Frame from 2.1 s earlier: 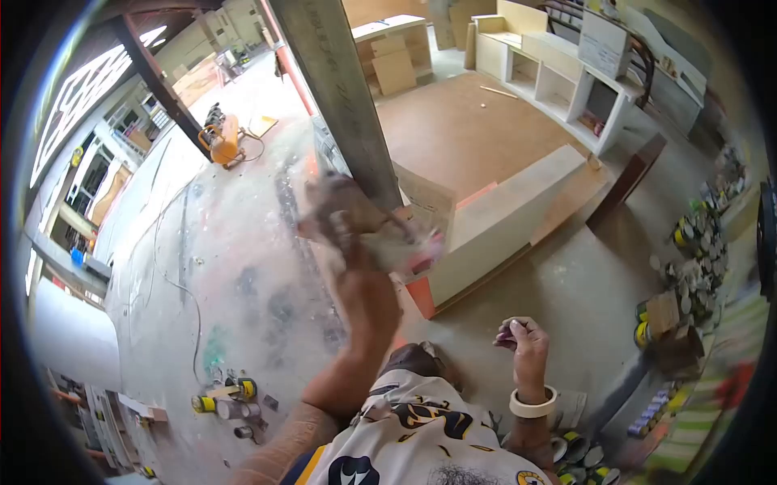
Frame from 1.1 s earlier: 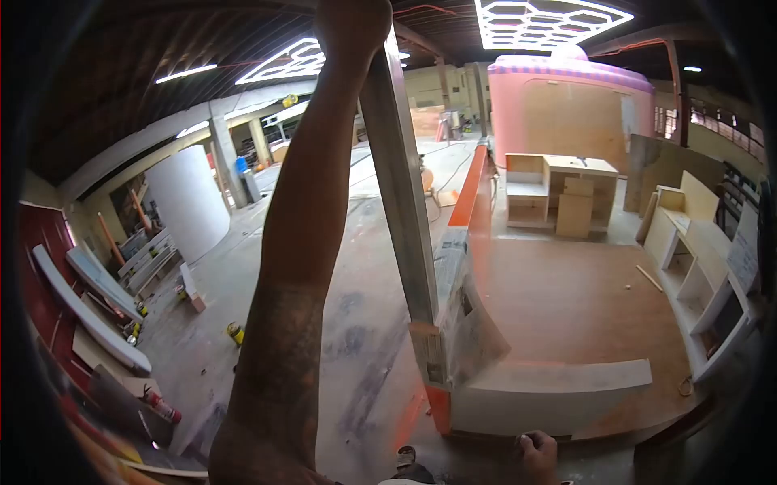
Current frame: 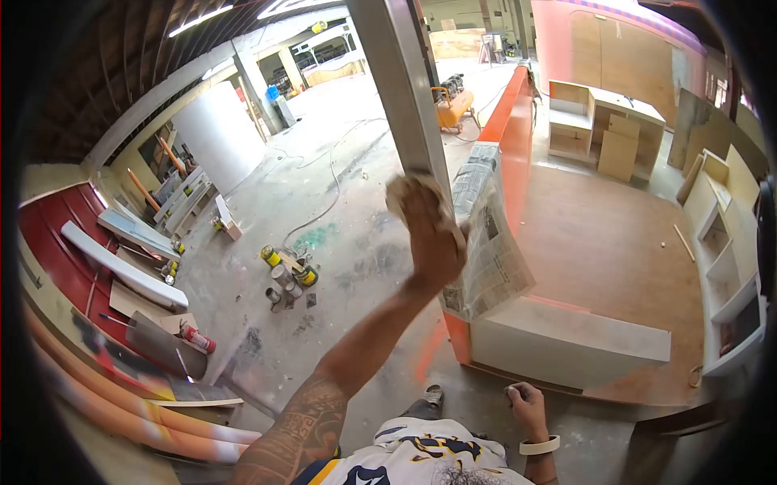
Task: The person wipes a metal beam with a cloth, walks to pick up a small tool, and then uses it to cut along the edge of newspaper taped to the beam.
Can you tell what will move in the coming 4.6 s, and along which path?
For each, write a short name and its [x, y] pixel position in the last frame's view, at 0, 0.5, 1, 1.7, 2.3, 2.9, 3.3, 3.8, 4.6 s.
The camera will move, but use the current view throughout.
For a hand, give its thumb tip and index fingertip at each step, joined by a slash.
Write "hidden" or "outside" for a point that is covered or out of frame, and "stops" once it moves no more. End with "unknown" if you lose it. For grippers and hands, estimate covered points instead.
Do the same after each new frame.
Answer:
stained white and purple cloth: [410, 198] [382, 75] [392, 142] [411, 216] [482, 249] [531, 268] [443, 200] hidden hidden
left hand: [465, 224]/[429, 190] [445, 102]/[401, 58] [442, 139]/[374, 122] [422, 195]/[399, 208] [507, 267]/[500, 247] [435, 336]/[451, 336] [366, 355]/[382, 356] [359, 348]/[382, 346] [333, 355]/[347, 357]
right hand: [512, 390]/[507, 393] [511, 394]/[507, 398] [508, 405]/[505, 409] [513, 403]/[508, 406] [532, 397]/[526, 399] [533, 270]/[526, 252] [419, 200]/[440, 167] unknown

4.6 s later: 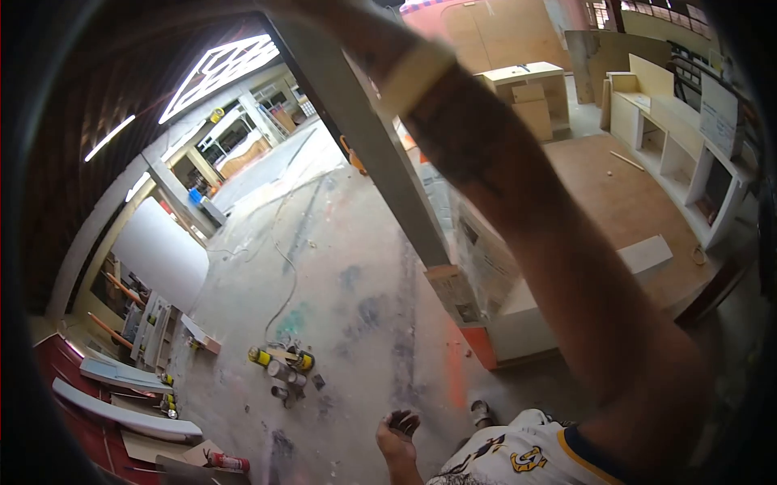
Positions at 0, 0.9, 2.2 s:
stained white and purple cloth: hidden [369, 106] [389, 220]
left hand: [385, 419]/[399, 414] [424, 419]/[438, 414] [351, 362]/[354, 368]
right hand: outside [353, 129]/[361, 84] [393, 209]/[395, 211]

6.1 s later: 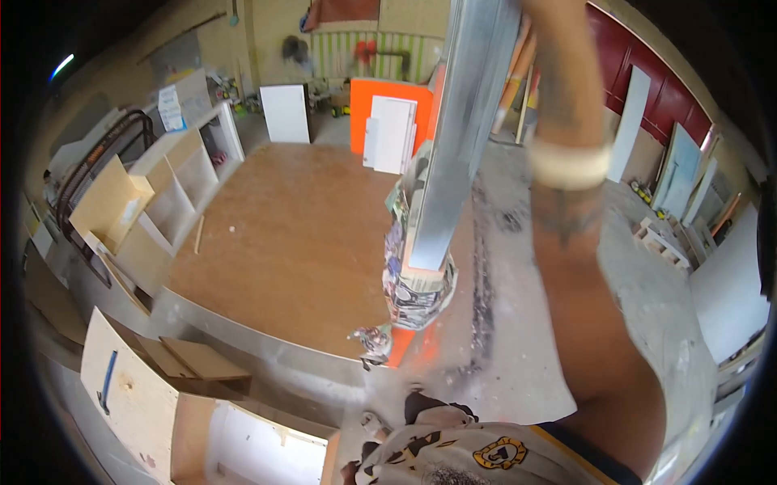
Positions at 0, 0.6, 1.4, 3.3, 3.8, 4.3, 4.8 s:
stained white and purple cloth: hidden [497, 217] [467, 162] hidden hidden hidden [435, 242]
left hand: [357, 452]/[356, 450] [350, 430]/[357, 430] [337, 443]/[342, 443] unknown
right hand: outside [441, 246]/[475, 199] [460, 226]/[415, 197] unknown

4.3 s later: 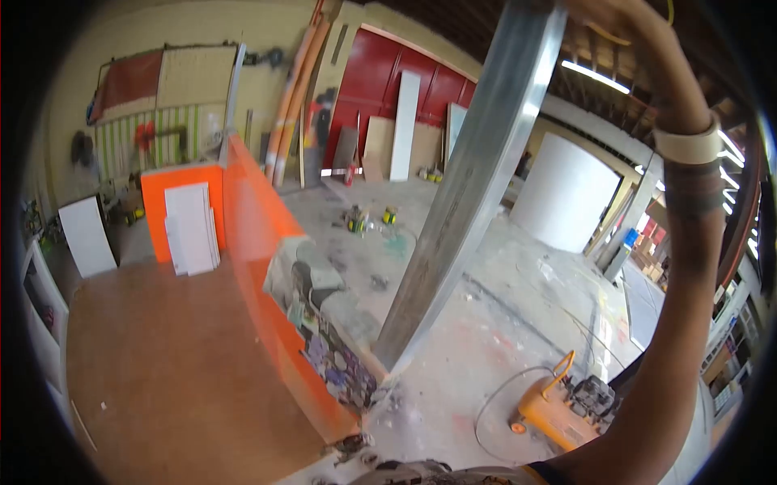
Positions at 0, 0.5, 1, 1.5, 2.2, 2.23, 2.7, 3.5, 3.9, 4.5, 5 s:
stained white and purple cloth: hidden [388, 341] [420, 297] [396, 342] [438, 247] [462, 198] [488, 155] [498, 162] [463, 214] [444, 264] [383, 345]

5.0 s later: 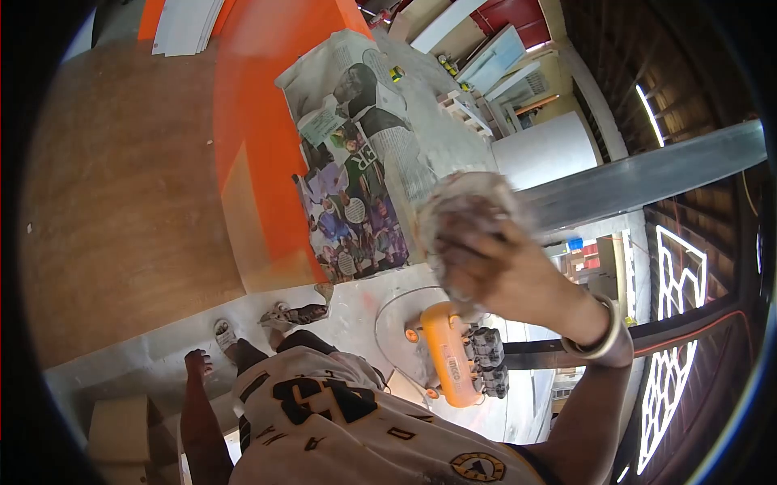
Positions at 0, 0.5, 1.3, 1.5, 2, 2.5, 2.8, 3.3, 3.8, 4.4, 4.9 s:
stained white and purple cloth: [467, 230] [463, 223] [484, 195] [459, 218] [464, 216] [519, 257] [462, 226] [478, 222] [645, 187] [618, 202] hidden
left hand: [198, 348]/[203, 350] [210, 360]/[215, 362] [203, 357]/[207, 358] [207, 357]/[212, 357] [207, 354]/[211, 356] [207, 356]/[212, 358] [207, 355]/[212, 357] [208, 360]/[213, 363] [202, 359]/[208, 359] [229, 295]/[230, 298] [305, 293]/[300, 294]
right hand: [482, 276]/[476, 263] [472, 261]/[471, 254] [479, 239]/[471, 226] [465, 273]/[460, 256] [463, 262]/[461, 249] [509, 315]/[519, 294] [460, 285]/[460, 276] [479, 276]/[463, 250] [630, 233]/[636, 193] [596, 245]/[604, 212] unknown

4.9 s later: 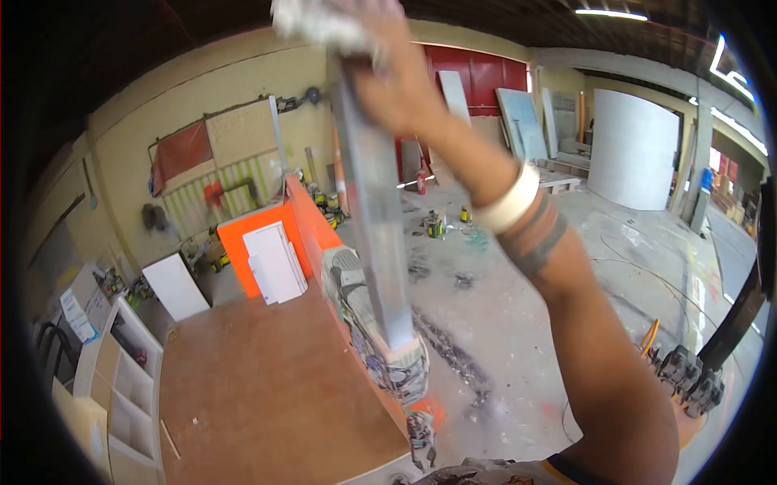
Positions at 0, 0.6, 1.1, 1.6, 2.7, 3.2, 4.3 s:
stained white and purple cloth: [325, 24] [601, 435] outside [596, 360] [489, 237] [458, 227] [441, 213]
left hand: [428, 425]/[428, 427] [444, 462]/[443, 467] [479, 407]/[479, 411] [511, 315]/[506, 320] [427, 256]/[433, 258] [414, 225]/[412, 228] [410, 177]/[408, 182]
right hand: [350, 65]/[328, 15] [594, 438]/[597, 437] [577, 483]/outside [600, 348]/[597, 350] [477, 234]/[487, 226] [458, 215]/[455, 219] [425, 193]/[423, 199]

